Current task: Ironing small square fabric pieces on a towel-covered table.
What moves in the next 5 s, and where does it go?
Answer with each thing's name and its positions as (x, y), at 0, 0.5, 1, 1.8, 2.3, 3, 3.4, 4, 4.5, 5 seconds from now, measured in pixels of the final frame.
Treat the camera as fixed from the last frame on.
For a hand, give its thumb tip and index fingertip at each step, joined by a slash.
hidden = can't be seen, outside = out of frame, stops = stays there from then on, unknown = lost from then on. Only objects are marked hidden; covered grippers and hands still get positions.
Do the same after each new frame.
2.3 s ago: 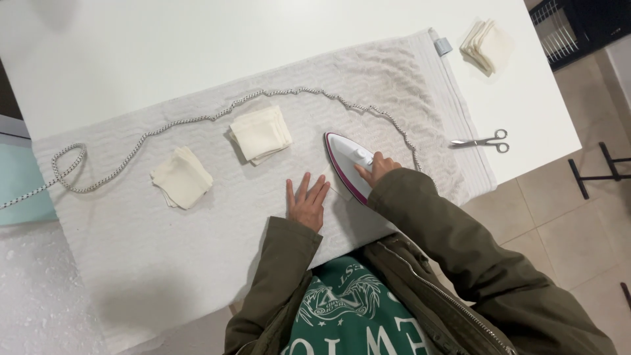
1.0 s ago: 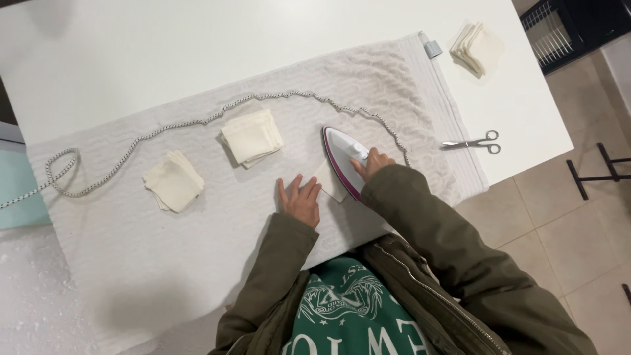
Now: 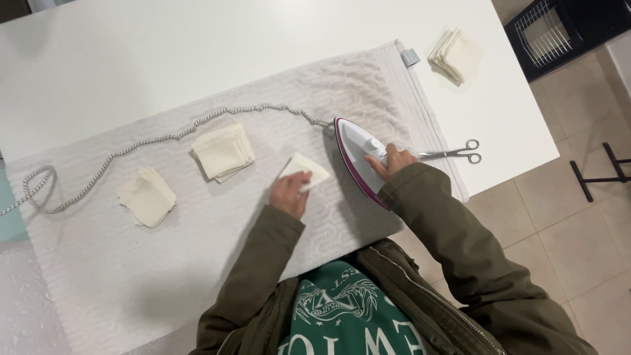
white and magenta corded iron: (363, 158) (326, 183) (316, 180) (312, 185) (315, 188) (322, 184) (328, 180) (337, 180) (361, 171) (363, 169)
cream fabric square: (305, 173) (310, 202) hidden hidden (274, 197) (274, 197) (274, 197) (274, 197) (282, 209) (194, 246)
left hand: (307, 188)/(305, 177) (306, 218)/(303, 207) (290, 209)/(288, 203) (288, 209)/(288, 201) (291, 210)/(292, 202) (302, 211)/(297, 190) (303, 211)/(297, 190) (294, 202)/(294, 188) (303, 191)/(298, 188) (218, 230)/(215, 216)
right hand: (365, 159)/(388, 156) (329, 188)/(349, 180) (320, 187)/(340, 179) (318, 193)/(339, 185) (321, 197)/(341, 188) (324, 189)/(345, 182) (332, 184)/(354, 179) (342, 182)/(363, 178) (362, 169)/(384, 167) (364, 167)/(386, 166)

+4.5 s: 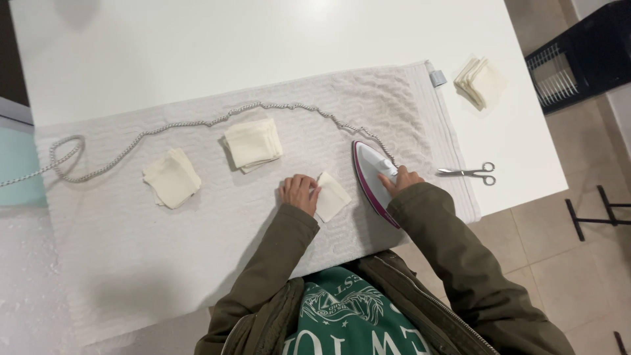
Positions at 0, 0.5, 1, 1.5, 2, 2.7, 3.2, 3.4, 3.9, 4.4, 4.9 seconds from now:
white and magenta corded iron: (377, 178) (379, 177) (378, 178) (374, 177) (341, 193) (337, 193) (337, 189) (341, 192) stops
cream fabric square: (329, 196) (239, 222) (275, 214) stops
cream fabric square: (252, 143) (252, 143) (258, 139) (322, 179) (321, 208) hidden hidden hidden hidden hidden hidden
left hand: (318, 190)/(314, 187) (231, 217)/(230, 203) (260, 160)/(260, 152) (296, 175)/(296, 171) (313, 219)/(314, 201) (319, 219)/(309, 194) (322, 220)/(316, 197) (326, 222)/(318, 196) stops
right hand: (378, 177)/(400, 178) (381, 175)/(402, 177) (381, 177)/(402, 178) (376, 178)/(397, 179) (349, 203)/(364, 197) (341, 199)/(357, 198) (341, 194)/(359, 195) (345, 198)/(363, 196) (344, 196)/(362, 198) (344, 194)/(363, 196) (348, 197)/(367, 198)

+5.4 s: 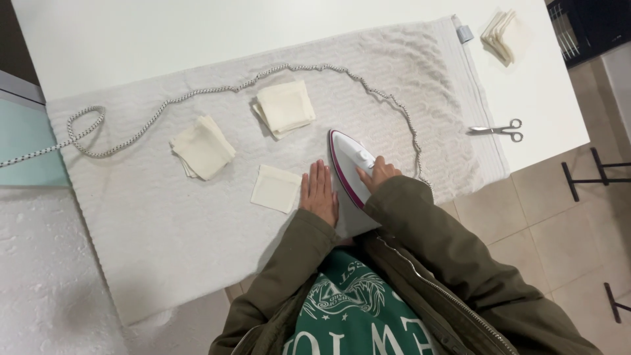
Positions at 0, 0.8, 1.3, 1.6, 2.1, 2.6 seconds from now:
white and magenta corded iron: (352, 165) (360, 155) (367, 156) stops
left hand: (335, 193)/(324, 167) (338, 190)/(327, 165) (352, 183)/(342, 156) stops
right hand: (357, 169)/(377, 170) (364, 158)/(385, 159) (373, 157)/(393, 160) (374, 154)/(394, 157) stops

